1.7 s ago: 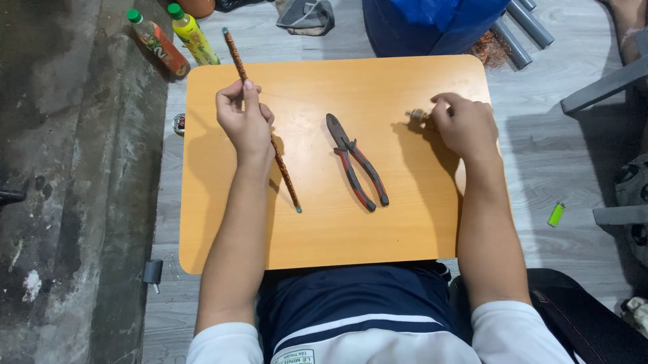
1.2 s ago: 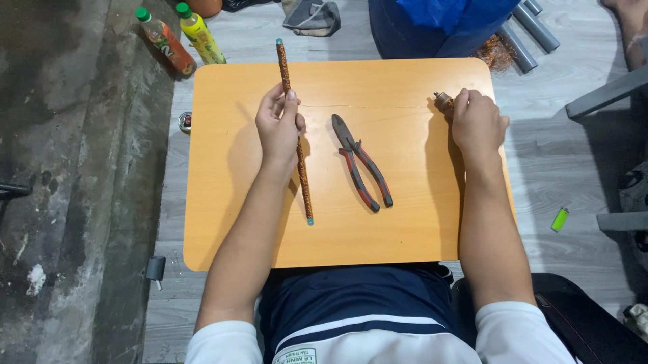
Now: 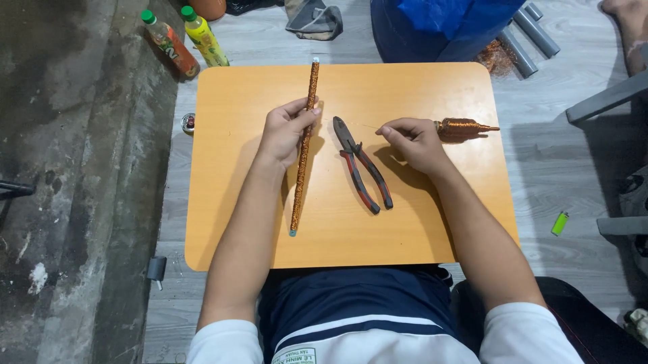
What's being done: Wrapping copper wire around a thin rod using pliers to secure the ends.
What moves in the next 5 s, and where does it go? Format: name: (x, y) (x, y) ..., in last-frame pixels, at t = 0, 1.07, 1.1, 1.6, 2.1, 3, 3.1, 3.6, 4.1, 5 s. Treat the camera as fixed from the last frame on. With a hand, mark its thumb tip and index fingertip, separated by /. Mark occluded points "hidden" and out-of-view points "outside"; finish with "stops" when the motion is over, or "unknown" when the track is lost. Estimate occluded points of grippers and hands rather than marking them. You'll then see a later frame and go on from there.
thin copper-wrapped rod with teal ends: (305, 147) (306, 149) (306, 149) (318, 146) (315, 147) (324, 135) (322, 137) (311, 135) (302, 141) (311, 142)
left hand: (320, 111)/(315, 100) (311, 98)/(316, 100) (308, 96)/(317, 100) (318, 105)/(315, 99) (314, 101)/(308, 99) (320, 111)/(315, 96) (321, 112)/(315, 96) (300, 89)/(319, 83) (317, 103)/(318, 93) (315, 105)/(324, 98)

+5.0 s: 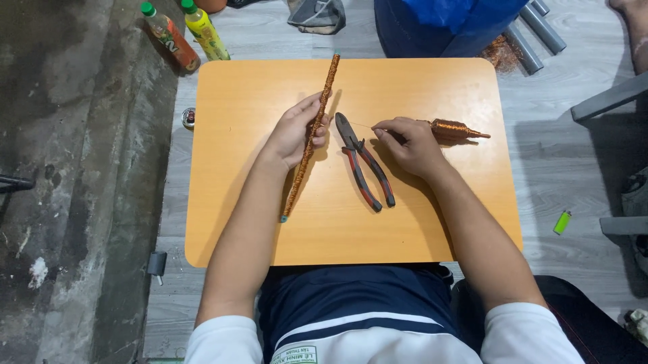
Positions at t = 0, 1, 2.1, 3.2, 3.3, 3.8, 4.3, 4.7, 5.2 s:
thin copper-wrapped rod with teal ends: (312, 138) (326, 128) (331, 121) (310, 110) (310, 110) (314, 118) (316, 119) (298, 103) (308, 105)
spindle spool of copper wire: (451, 130) (451, 130) (424, 130) (394, 130) (392, 130) (395, 126) (399, 124) (381, 139) (378, 145)
left hand: (316, 100)/(326, 93) (331, 105)/(332, 96) (344, 120)/(338, 106) (305, 96)/(313, 93) (306, 97)/(312, 91) (318, 107)/(320, 100) (320, 105)/(320, 94) (299, 94)/(297, 81) (308, 94)/(307, 81)
right hand: (378, 132)/(375, 131) (378, 135)/(373, 130) (369, 142)/(364, 130) (385, 145)/(393, 123) (383, 146)/(391, 125) (383, 138)/(396, 118) (385, 130)/(408, 97) (369, 138)/(366, 130) (378, 151)/(368, 128)

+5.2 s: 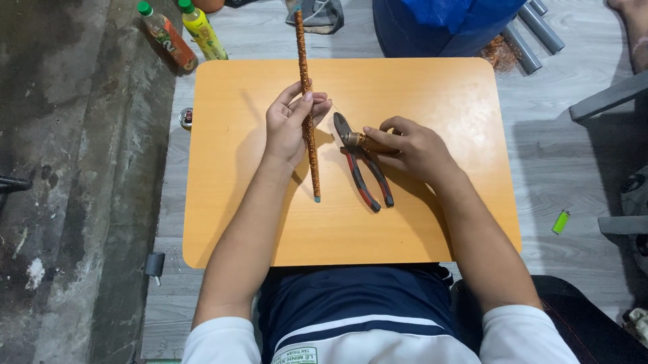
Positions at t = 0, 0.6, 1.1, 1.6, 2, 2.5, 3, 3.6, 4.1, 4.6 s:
thin copper-wrapped rod with teal ends: (307, 105) (299, 103) (295, 108) (281, 98) (300, 107) (266, 99) (280, 101) (289, 106) (303, 112) (291, 92)
spindle spool of copper wire: (377, 145) (376, 151) (430, 109) (444, 103) (493, 121) (443, 115) (450, 97) (454, 97) (421, 117) (421, 117)
left hand: (307, 94)/(306, 81) (297, 85)/(298, 74) (289, 87)/(289, 79) (273, 82)/(271, 71) (295, 90)/(294, 81) (253, 79)/(252, 71) (270, 83)/(268, 79) (286, 88)/(284, 86) (298, 93)/(302, 90) (290, 86)/(289, 74)
right hand: (377, 150)/(368, 128) (375, 165)/(368, 137) (439, 108)/(420, 96) (447, 89)/(437, 98) (513, 119)/(487, 109) (430, 128)/(435, 110) (438, 110)/(452, 84) (442, 108)/(459, 84) (378, 121)/(375, 97) (370, 136)/(372, 135)

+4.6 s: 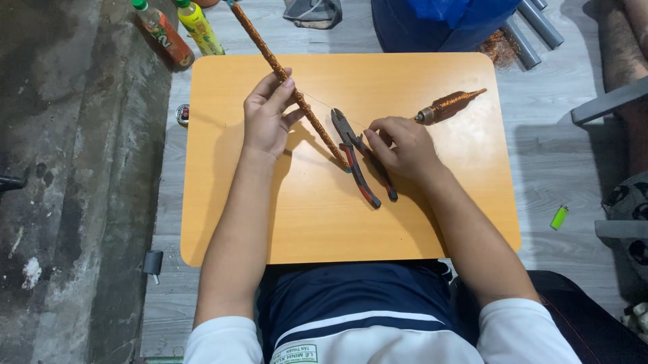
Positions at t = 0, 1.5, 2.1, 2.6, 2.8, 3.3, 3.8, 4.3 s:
thin copper-wrapped rod with teal ends: (291, 89) (312, 102) (299, 74) (287, 89) (296, 86) (286, 87) (281, 91) (297, 97)
left hand: (289, 83)/(289, 71) (281, 82)/(280, 68) (273, 77)/(266, 76) (275, 75)/(265, 70) (268, 78)/(260, 73) (267, 77)/(263, 65) (265, 72)/(248, 47) (265, 72)/(264, 57)
right hand: (370, 134)/(372, 133) (387, 117)/(381, 99) (382, 131)/(373, 123) (386, 124)/(382, 120) (378, 135)/(370, 131) (385, 127)/(380, 127) (382, 132)/(377, 129) (387, 131)/(374, 112)

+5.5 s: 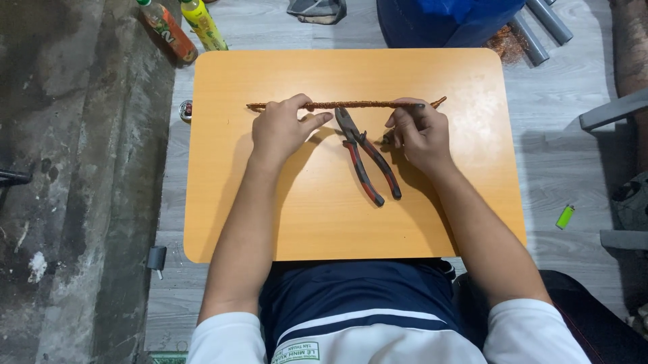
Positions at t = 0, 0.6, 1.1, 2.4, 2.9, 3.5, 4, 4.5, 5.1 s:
thin copper-wrapped rod with teal ends: (335, 105) (354, 110) (357, 115) (358, 125) (355, 131) (355, 127) (353, 135) (351, 137) (356, 140)
left hand: (331, 117)/(310, 114) (340, 120)/(342, 106) (361, 133)/(349, 116) (359, 132)/(355, 124) (361, 134)/(360, 127) (359, 128)/(354, 119) (362, 139)/(367, 122) (367, 141)/(361, 121) (373, 147)/(368, 124)
right hand: (399, 109)/(391, 104) (423, 94)/(413, 100) (401, 101)/(397, 106) (393, 111)/(391, 104) (385, 116)/(384, 120) (383, 119)/(384, 114) (383, 126)/(388, 128) (384, 124)/(388, 124) (387, 124)/(392, 131)

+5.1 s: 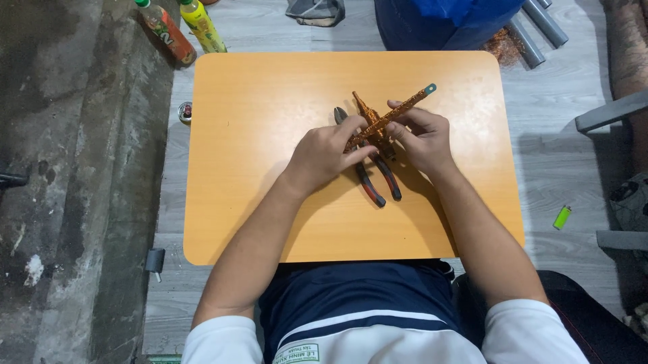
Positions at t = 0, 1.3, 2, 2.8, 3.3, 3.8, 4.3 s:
left hand: (372, 149)/(367, 125) (377, 149)/(374, 127) (377, 143)/(370, 135) (380, 155)/(367, 139) (376, 140)/(372, 128) (367, 136)/(367, 135) (375, 142)/(369, 143)
right hand: (386, 126)/(391, 132) (392, 124)/(395, 102) (390, 121)/(391, 104) (384, 132)/(380, 113) (383, 122)/(385, 132) (383, 125)/(385, 131) (384, 123)/(385, 121)

